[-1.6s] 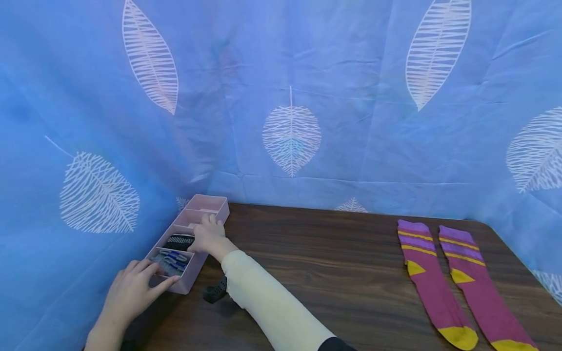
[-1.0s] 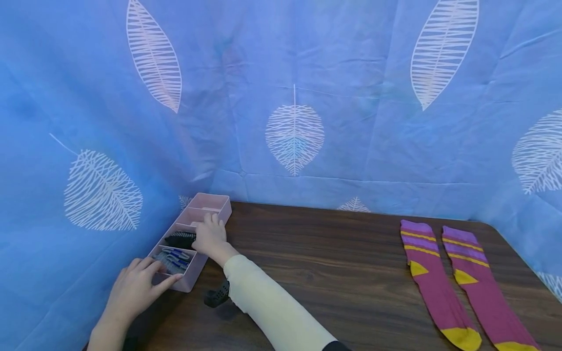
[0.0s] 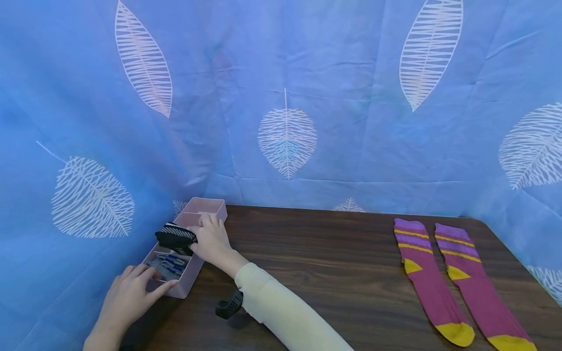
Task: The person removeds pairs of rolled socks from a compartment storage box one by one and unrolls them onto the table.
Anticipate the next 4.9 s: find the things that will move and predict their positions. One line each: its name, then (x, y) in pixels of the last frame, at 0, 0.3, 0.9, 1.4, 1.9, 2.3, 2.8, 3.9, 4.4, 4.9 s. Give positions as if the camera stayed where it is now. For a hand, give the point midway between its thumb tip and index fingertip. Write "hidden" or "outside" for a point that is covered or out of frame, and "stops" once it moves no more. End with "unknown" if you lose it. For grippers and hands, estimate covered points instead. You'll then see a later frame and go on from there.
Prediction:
black and white striped sock: (176, 238) (179, 237) (188, 237) (212, 240) (241, 245) (257, 249) (270, 255) (285, 252) stops
left hand: (175, 283) (175, 284) (174, 285) (174, 283) (174, 285) (173, 284) (173, 285) (187, 275) (219, 255) (262, 241)
right hand: (195, 237) (199, 238) (208, 237) (230, 242) (255, 247) (272, 250) (284, 255) (307, 240) (305, 243) (297, 244)

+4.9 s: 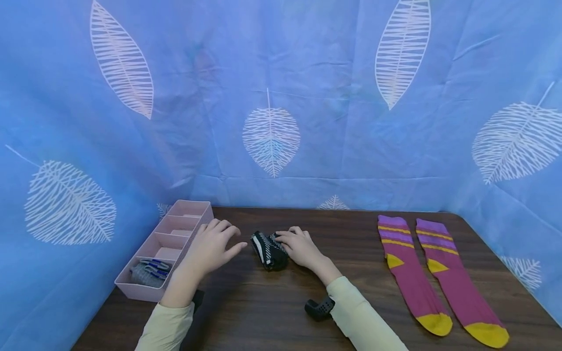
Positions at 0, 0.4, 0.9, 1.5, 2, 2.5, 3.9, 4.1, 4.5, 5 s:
black and white striped sock: (270, 251) (272, 252) (275, 253) (286, 266) (290, 280) (295, 283) (293, 277) (293, 274) (292, 272) (292, 268)
left hand: (248, 241) (268, 246) (276, 249) (289, 261) (300, 271) (303, 276) (302, 254) (302, 247) (305, 240) (303, 230)
right hand: (284, 243) (282, 242) (289, 251) (300, 279) (299, 304) (302, 310) stops

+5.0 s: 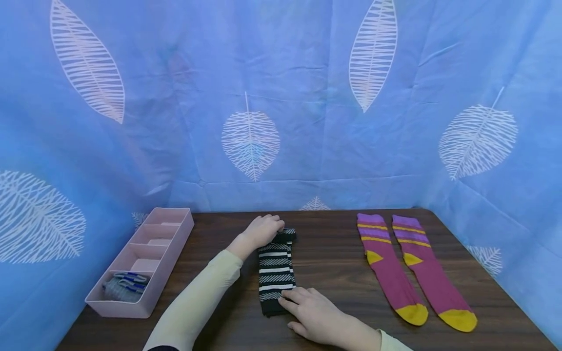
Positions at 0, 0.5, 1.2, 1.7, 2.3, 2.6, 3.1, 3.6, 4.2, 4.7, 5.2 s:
left hand: (286, 232) (287, 237) (290, 224) (291, 226) (294, 225) (294, 223) (292, 234) (271, 238) (253, 260) (251, 287) (266, 318)
right hand: (289, 314) (288, 314) (290, 316) (290, 317) (291, 317) (290, 317) (291, 318) (306, 305) (311, 274) (310, 258) (306, 249)

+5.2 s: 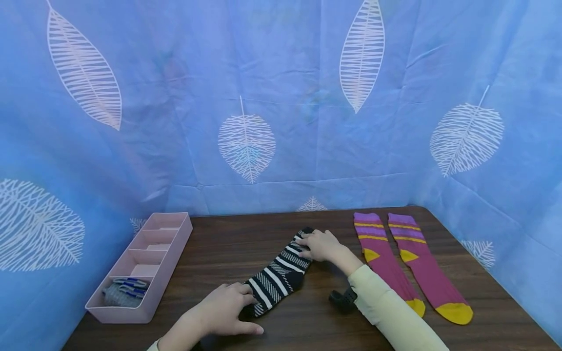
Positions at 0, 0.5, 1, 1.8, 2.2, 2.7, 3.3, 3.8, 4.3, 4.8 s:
black and white striped sock: (281, 275) (293, 274) (309, 272) (332, 260) (340, 261) (340, 258) (340, 252) (335, 251) (314, 253) (303, 256)
left hand: (266, 318) (289, 336) (320, 339) (357, 330) (364, 325) (365, 319) (365, 307) (361, 310) (338, 317) (325, 322)
right hand: (304, 249) (301, 247) (308, 243) (331, 233) (337, 231) (338, 231) (335, 223) (330, 218) (315, 219) (304, 226)

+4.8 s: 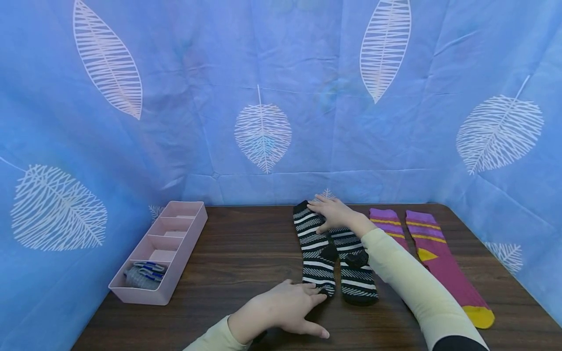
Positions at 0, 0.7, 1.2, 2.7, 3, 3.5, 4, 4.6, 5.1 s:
left hand: (336, 315) (337, 320) (336, 322) (212, 292) (181, 283) (156, 285) (151, 290) stops
right hand: (318, 219) (314, 227) (313, 227) (259, 252) (240, 258) (208, 270) (183, 269) (164, 272) (158, 280)

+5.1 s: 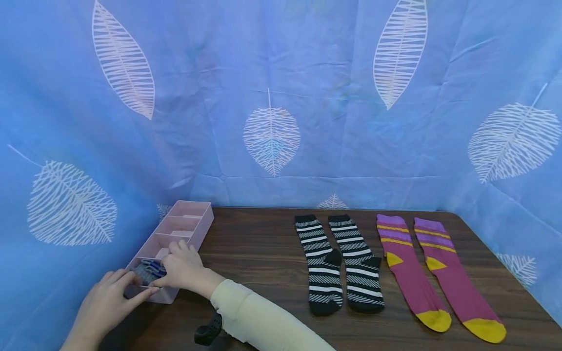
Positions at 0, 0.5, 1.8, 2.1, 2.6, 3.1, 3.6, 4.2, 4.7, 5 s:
rolled grey and blue socks: (149, 272) (148, 271) (147, 266) (152, 261) (166, 251) (194, 243) (222, 245) (234, 249) stops
left hand: (156, 290) (156, 290) (155, 289) (155, 289) (155, 290) (155, 289) (155, 290) (155, 288) (168, 270) (199, 256)
right hand: (164, 278) (162, 275) (163, 266) (167, 260) (181, 254) (206, 247) (232, 247) (247, 253) (251, 241) (250, 241)

